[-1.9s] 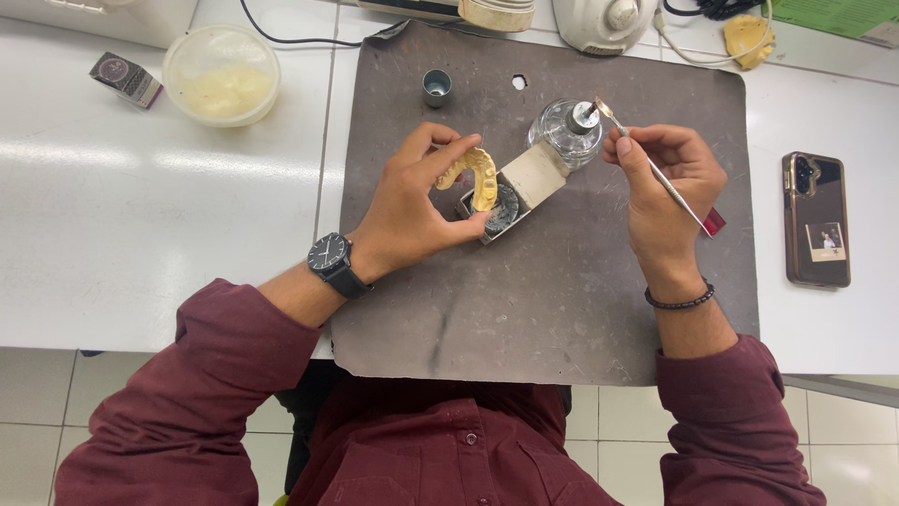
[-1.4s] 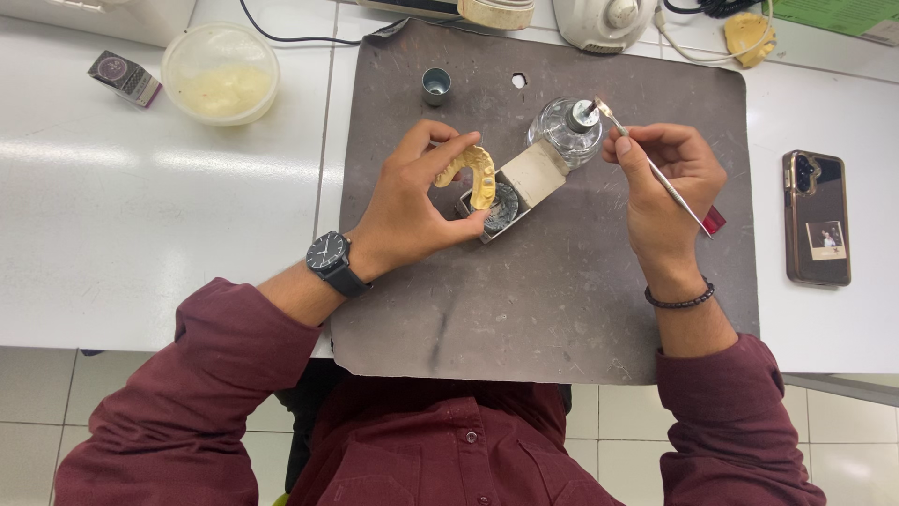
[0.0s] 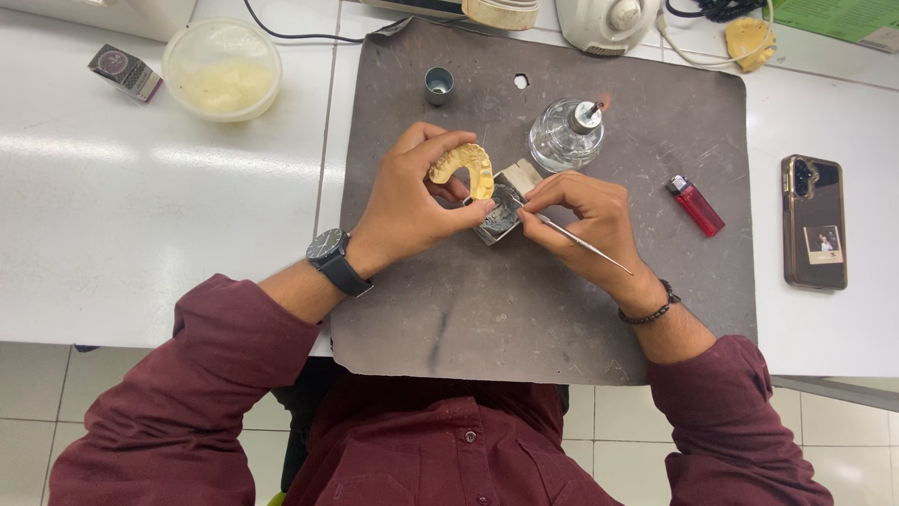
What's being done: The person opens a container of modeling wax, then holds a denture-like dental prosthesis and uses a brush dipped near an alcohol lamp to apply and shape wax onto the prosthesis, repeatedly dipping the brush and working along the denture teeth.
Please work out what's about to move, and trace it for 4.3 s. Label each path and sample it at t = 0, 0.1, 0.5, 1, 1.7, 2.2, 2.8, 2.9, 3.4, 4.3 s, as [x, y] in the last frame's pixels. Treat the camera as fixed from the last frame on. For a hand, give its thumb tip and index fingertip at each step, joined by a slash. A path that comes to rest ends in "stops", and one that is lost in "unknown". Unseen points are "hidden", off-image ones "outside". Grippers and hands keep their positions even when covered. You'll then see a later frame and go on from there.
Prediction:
yellow dental arch model: [473, 164] [473, 165] [472, 167] [492, 193] [492, 195] [487, 182] [486, 178] [486, 178] [484, 174] [475, 164]
metal wax carving tool: [569, 235] [569, 236] [592, 224] [613, 238] [609, 241] [657, 183] [657, 172] [657, 173] [661, 179] [573, 233]
left hand: [489, 207]/[478, 140] [489, 207]/[478, 140] [484, 212]/[477, 141] [491, 249]/[504, 166] [491, 249]/[502, 168] [489, 236]/[493, 156] [489, 234]/[489, 153] [489, 234]/[489, 152] [489, 225]/[485, 145] [489, 206]/[478, 139]
right hand: [522, 215]/[533, 211] [522, 215]/[529, 210] [542, 201]/[552, 196] [549, 224]/[562, 225] [540, 228]/[556, 229] [617, 152]/[630, 144] [632, 138]/[635, 135] [633, 137]/[635, 134] [636, 139]/[640, 135] [526, 216]/[534, 211]

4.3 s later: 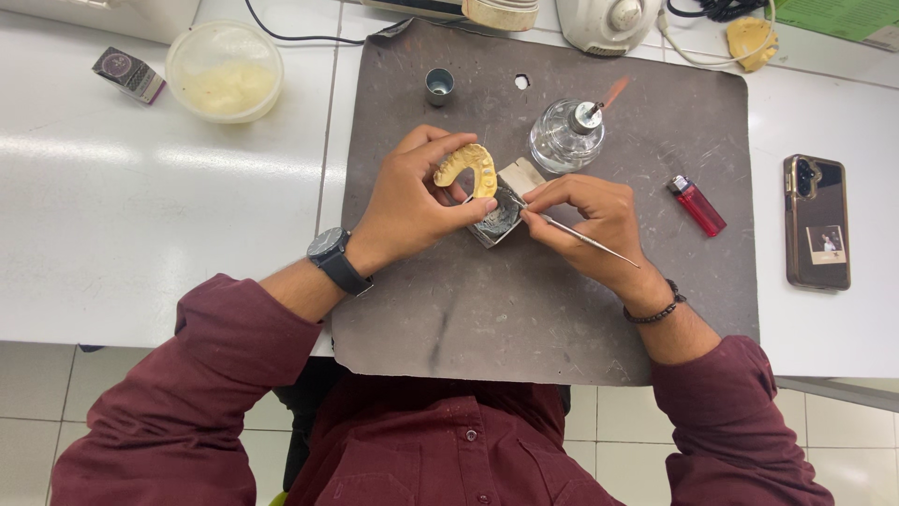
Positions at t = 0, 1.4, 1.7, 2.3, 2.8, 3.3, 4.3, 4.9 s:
yellow dental arch model: [476, 164] [490, 187] [491, 188] [487, 180] [487, 178] [486, 175] [476, 166] [495, 192]
metal wax carving tool: [575, 233] [607, 237] [604, 237] [662, 177] [661, 171] [660, 175] [581, 234] [616, 236]
left hand: [491, 206]/[479, 140] [494, 241]/[496, 158] [495, 241]/[497, 160] [492, 235]/[490, 155] [492, 233]/[489, 152] [490, 227]/[486, 145] [488, 210]/[478, 139] [495, 245]/[505, 161]
right hand: [528, 216]/[536, 211] [543, 224]/[558, 224] [541, 225]/[557, 224] [627, 144]/[634, 133] [630, 138]/[640, 132] [620, 144]/[632, 138] [532, 220]/[537, 211] [546, 225]/[563, 221]

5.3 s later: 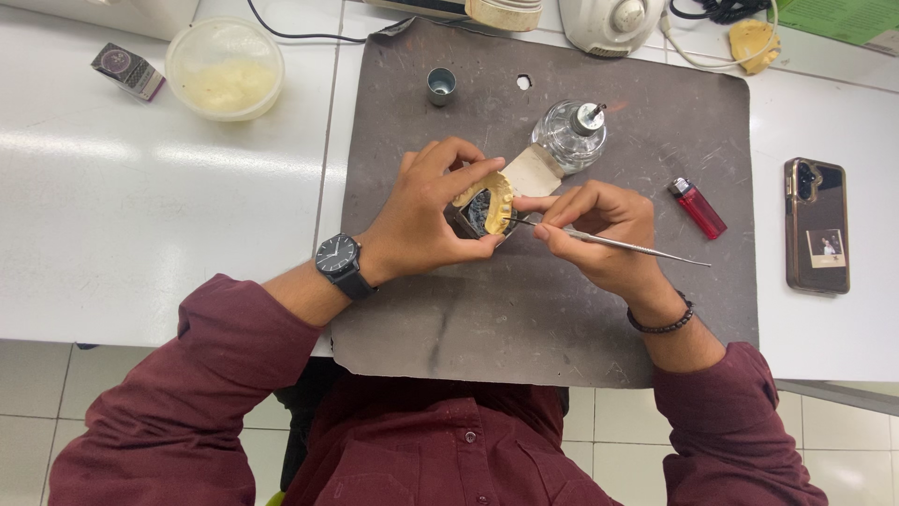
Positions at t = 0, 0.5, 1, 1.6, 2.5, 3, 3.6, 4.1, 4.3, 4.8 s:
yellow dental arch model: [494, 194] [494, 194] [493, 194] [489, 183] [485, 175] [478, 164] [473, 157] [475, 158] [474, 157] [480, 166]
metal wax carving tool: [611, 243] [611, 243] [608, 245] [642, 221] [656, 177] [663, 184] [579, 240] [591, 239] [635, 211] [656, 204]
left hand: [495, 245]/[504, 164] [497, 247]/[504, 164] [496, 245]/[503, 165] [491, 236]/[493, 158] [489, 228]/[486, 147] [484, 215]/[477, 135] [482, 207]/[468, 126] [483, 210]/[470, 128] [481, 207]/[468, 125] [485, 218]/[481, 136]
right hand: [540, 230]/[556, 231] [540, 230]/[556, 230] [539, 233]/[553, 234] [580, 190]/[599, 194] [634, 141]/[645, 141] [625, 152]/[629, 146] [528, 221]/[537, 220] [536, 215]/[548, 214] [595, 168]/[613, 171] [608, 169]/[611, 162]

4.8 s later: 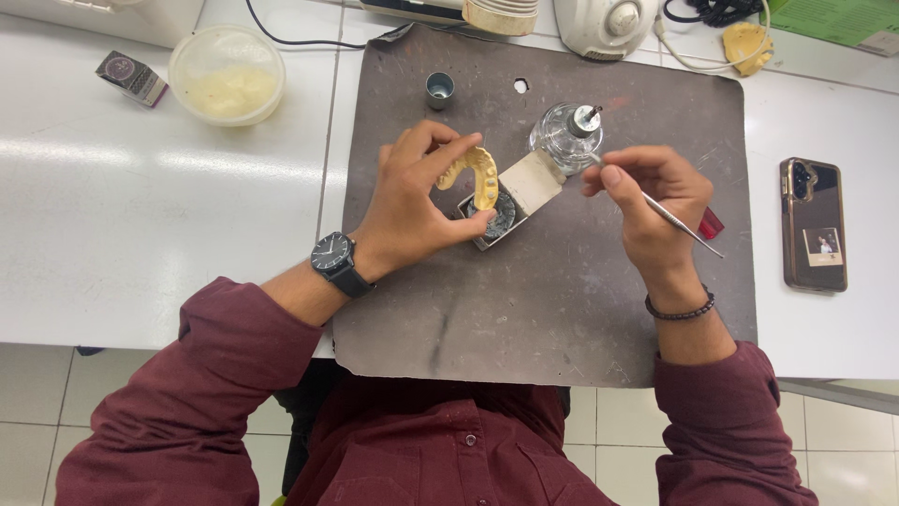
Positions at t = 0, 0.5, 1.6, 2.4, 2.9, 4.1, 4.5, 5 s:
yellow dental arch model: [479, 169] [493, 195] [493, 195] [493, 194] [488, 187] [476, 164] [479, 176] [476, 172]
metal wax carving tool: [653, 204] [607, 245] [608, 246] [609, 248] [668, 210] [641, 208] [572, 239] [599, 221]
left hand: [484, 220]/[480, 139] [495, 248]/[501, 165] [494, 246]/[500, 166] [493, 246]/[498, 167] [489, 239]/[491, 158] [475, 210]/[473, 131] [479, 215]/[482, 138] [479, 214]/[480, 137]
right hand: [605, 170]/[609, 163] [548, 228]/[566, 229] [544, 229]/[563, 233] [546, 230]/[563, 234] [611, 163]/[631, 169] [586, 181]/[596, 176] [523, 223]/[534, 216] [558, 206]/[559, 194]

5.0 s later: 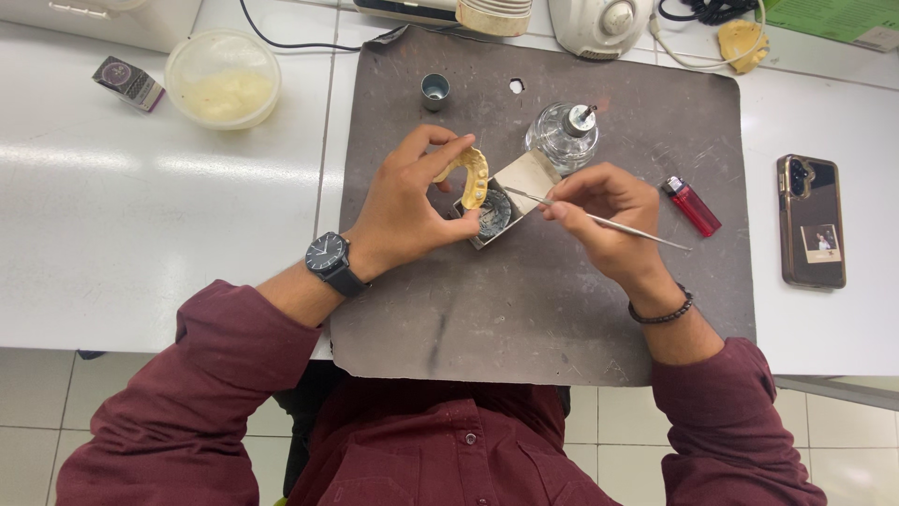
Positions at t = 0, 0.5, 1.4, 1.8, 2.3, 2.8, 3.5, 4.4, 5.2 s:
yellow dental arch model: [473, 171] [490, 193] [490, 195] [490, 195] [489, 192] [480, 177] [467, 168] [472, 172] [493, 176]
metal wax carving tool: [597, 219] [603, 246] [600, 246] [600, 246] [614, 237] [746, 153] [854, 482] [839, 176] [724, 126]
left hand: [477, 214]/[476, 137] [490, 239]/[496, 160] [488, 243]/[499, 165] [487, 242]/[498, 164] [486, 241]/[495, 160] [481, 229]/[482, 147] [467, 218]/[466, 137] [468, 223]/[472, 138] [477, 222]/[493, 137]
right hand: [556, 205]/[557, 193] [537, 230]/[555, 229] [532, 227]/[552, 230] [530, 229]/[549, 233] [554, 212]/[571, 215] [727, 125]/[730, 130] outside outside/[802, 152] [723, 98]/[699, 97]

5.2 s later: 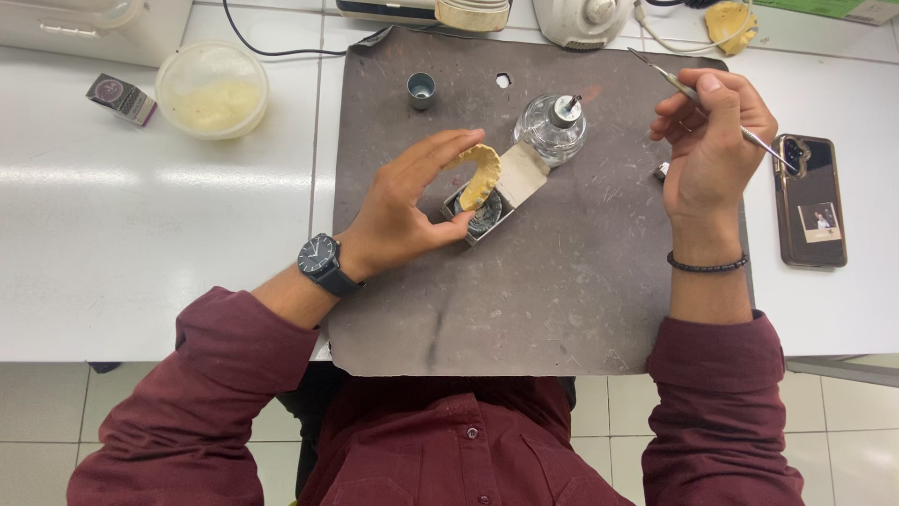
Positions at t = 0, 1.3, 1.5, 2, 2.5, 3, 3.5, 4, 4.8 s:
yellow dental arch model: [483, 171] [461, 156] [462, 158] [462, 157] [452, 146] [453, 147] [453, 150] [480, 179] [479, 180]
metal wax carving tool: [714, 110] [699, 124] [688, 125] [676, 127] [582, 197] [560, 209] [565, 205] [598, 214] [593, 225]
left hand: [470, 219]/[480, 133] [469, 203]/[456, 127] [471, 205]/[456, 129] [471, 204]/[455, 127] [465, 190]/[442, 114] [464, 190]/[444, 115] [464, 193]/[445, 118] [478, 227]/[483, 146] [477, 228]/[482, 145]
right hand: [711, 81]/[687, 82] [660, 96]/[666, 98] [655, 101]/[667, 108] [646, 103]/[655, 108] [539, 197]/[548, 189] [509, 202]/[519, 200] [514, 195]/[526, 191] [538, 196]/[556, 196] [528, 205]/[550, 214]

